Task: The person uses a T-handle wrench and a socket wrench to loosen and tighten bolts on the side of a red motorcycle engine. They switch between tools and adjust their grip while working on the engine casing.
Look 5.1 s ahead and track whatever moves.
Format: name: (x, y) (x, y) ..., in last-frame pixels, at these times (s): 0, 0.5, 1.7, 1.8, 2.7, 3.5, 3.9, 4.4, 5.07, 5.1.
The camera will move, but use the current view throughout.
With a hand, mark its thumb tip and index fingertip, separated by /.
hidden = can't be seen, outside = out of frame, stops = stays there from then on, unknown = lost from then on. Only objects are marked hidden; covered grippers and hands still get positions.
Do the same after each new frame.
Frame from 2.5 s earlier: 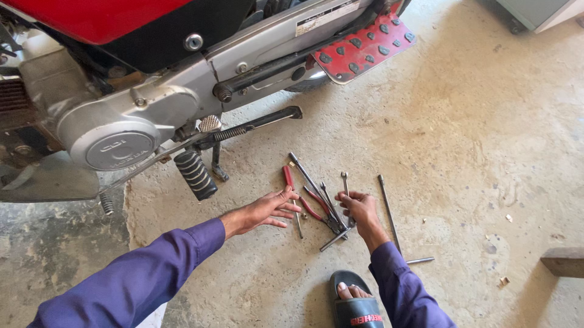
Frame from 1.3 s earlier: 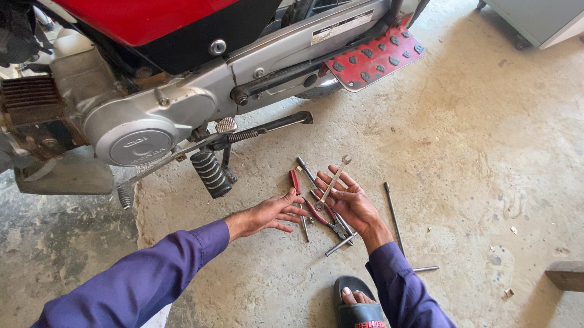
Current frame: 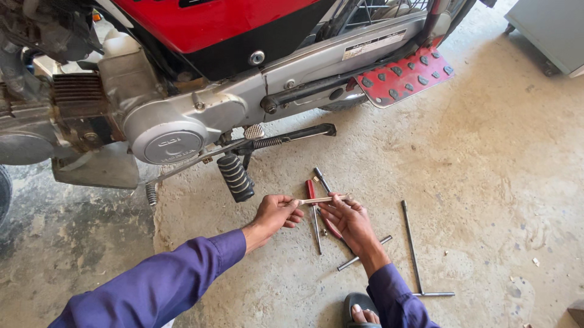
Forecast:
silver combination wrench: (316, 200) (317, 203) (303, 227) (305, 227) hidden (311, 225) stops
T-handle socket wrench: (339, 209) (339, 209) (342, 209) (343, 207) (244, 235) (154, 183) (154, 182) (164, 181) stops
left hand: (295, 202)/(298, 206) (301, 223)/(301, 226) (292, 242)/(287, 248) (293, 242)/(286, 250) (217, 260)/(225, 261) (92, 216)/(99, 209) (93, 213)/(88, 203) (86, 209)/(85, 203) (95, 209)/(77, 210) (94, 208)/(77, 210)
right hand: (338, 199)/(331, 196) (328, 211)/(321, 205) (351, 223)/(353, 223) (348, 217)/(351, 223) (283, 200)/(276, 192) (227, 161)/(226, 155) (227, 162)/(226, 152) (108, 223)/(109, 216) (92, 228)/(84, 211) (92, 229)/(84, 211)

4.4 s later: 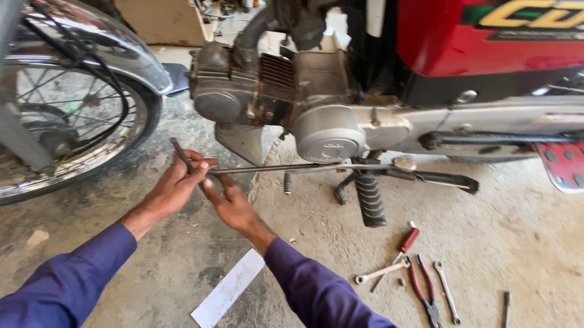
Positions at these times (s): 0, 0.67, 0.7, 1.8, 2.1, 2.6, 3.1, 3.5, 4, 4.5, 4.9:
T-handle socket wrench: (276, 168) (282, 170) (282, 169) (272, 196) (269, 170) (271, 170) (278, 169) (276, 174) (292, 215) (270, 178) (272, 175)
left hand: (204, 163)/(202, 158) (209, 166)/(196, 161) (209, 165)/(196, 161) (218, 184)/(220, 177) (196, 167)/(200, 155) (201, 163)/(196, 152) (203, 159)/(196, 151) (208, 177)/(206, 171) (248, 199)/(249, 191) (201, 181)/(200, 166) (202, 180)/(202, 164)
right hand: (211, 182)/(211, 175) (199, 181)/(197, 163) (198, 182)/(197, 163) (315, 193)/(312, 189) (334, 168)/(333, 158) (327, 171)/(327, 161) (197, 180)/(192, 186) (204, 190)/(200, 193) (307, 206)/(290, 213) (327, 171)/(328, 159) (328, 170)/(331, 157)

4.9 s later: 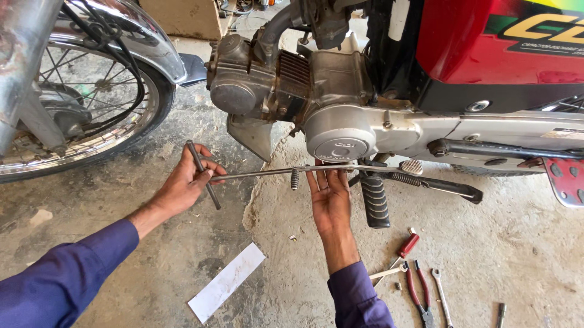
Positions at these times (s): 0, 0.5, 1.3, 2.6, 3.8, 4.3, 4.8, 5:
T-handle socket wrench: (276, 171) (280, 167) (273, 165) (278, 170) (291, 164) (290, 166) (281, 178) (302, 185)
left hand: (207, 171)/(209, 155) (212, 165)/(212, 149) (206, 154)/(203, 144) (204, 159)/(194, 155) (222, 160)/(229, 165) (222, 160)/(215, 161) (233, 185)/(223, 203) (218, 196)/(223, 189)
right hand: (332, 171)/(336, 158) (331, 171)/(334, 159) (315, 175)/(312, 169) (209, 171)/(201, 163) (250, 157)/(240, 162) (253, 161)/(242, 165) (255, 174)/(245, 184) (272, 180)/(261, 187)

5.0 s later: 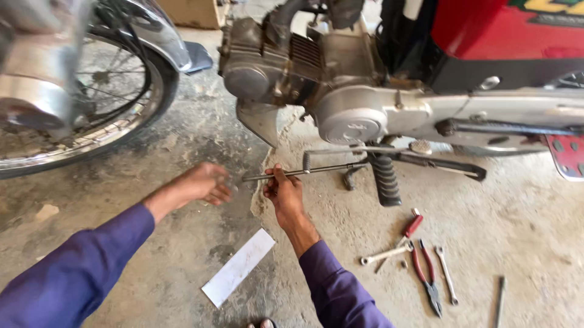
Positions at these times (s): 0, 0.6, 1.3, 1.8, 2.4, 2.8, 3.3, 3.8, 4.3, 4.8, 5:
silver combination wrench: (387, 254) (387, 254) (361, 222) (343, 169) (340, 169) (342, 172) (342, 170) (340, 167) (339, 160) (342, 162) (336, 176)
T-handle socket wrench: (308, 171) (270, 208) (279, 217) stops
left hand: (224, 185)/(229, 178) (224, 222)/(224, 226) (304, 213)/(306, 200) (332, 179)/(330, 149) (335, 172)/(330, 149) (332, 170)/(333, 146) (328, 170)/(332, 151) (329, 163)/(336, 149) (329, 175)/(336, 148) (326, 176)/(334, 147) (324, 176)/(333, 146)
right hand: (278, 167)/(267, 175) (357, 264)/(349, 248) (352, 210)/(349, 213) (335, 161)/(334, 163) (331, 174)/(328, 179) (333, 181)/(333, 186) (327, 169)/(322, 181) (334, 165)/(329, 180) (331, 152)/(326, 148) (339, 156)/(327, 168) (330, 194)/(313, 211)

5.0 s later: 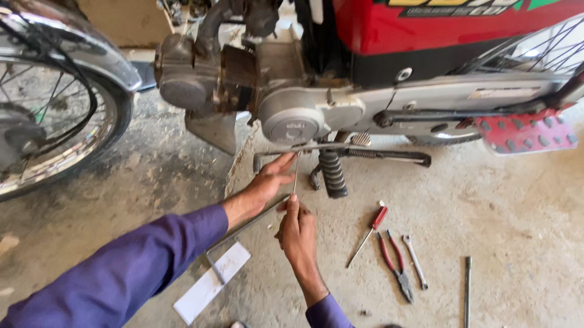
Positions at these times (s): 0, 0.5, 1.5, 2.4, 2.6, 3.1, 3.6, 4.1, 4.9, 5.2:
silver combination wrench: (296, 177) (301, 162) stops
left hand: (289, 179)/(296, 150) (291, 162)/(299, 154) (288, 161)/(297, 158) (285, 157)/(296, 153) stops
right hand: (296, 197)/(283, 216) (293, 167)/(296, 172) (294, 168)/(295, 168) (299, 185)/(300, 182) (297, 172)/(297, 171) (299, 181)/(300, 180) (299, 183)/(301, 190) (298, 175)/(301, 176) (293, 172)/(294, 176) (295, 165)/(295, 167)

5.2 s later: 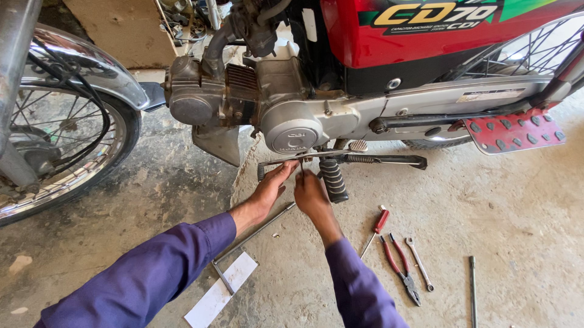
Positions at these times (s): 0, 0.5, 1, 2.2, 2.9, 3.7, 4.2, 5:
right hand: (298, 173)/(298, 175) (297, 166)/(298, 165) (296, 165)/(297, 167) (300, 185)/(304, 178) (299, 193)/(307, 191) (294, 166)/(296, 163) (295, 169)/(296, 169) (302, 190)/(299, 197)

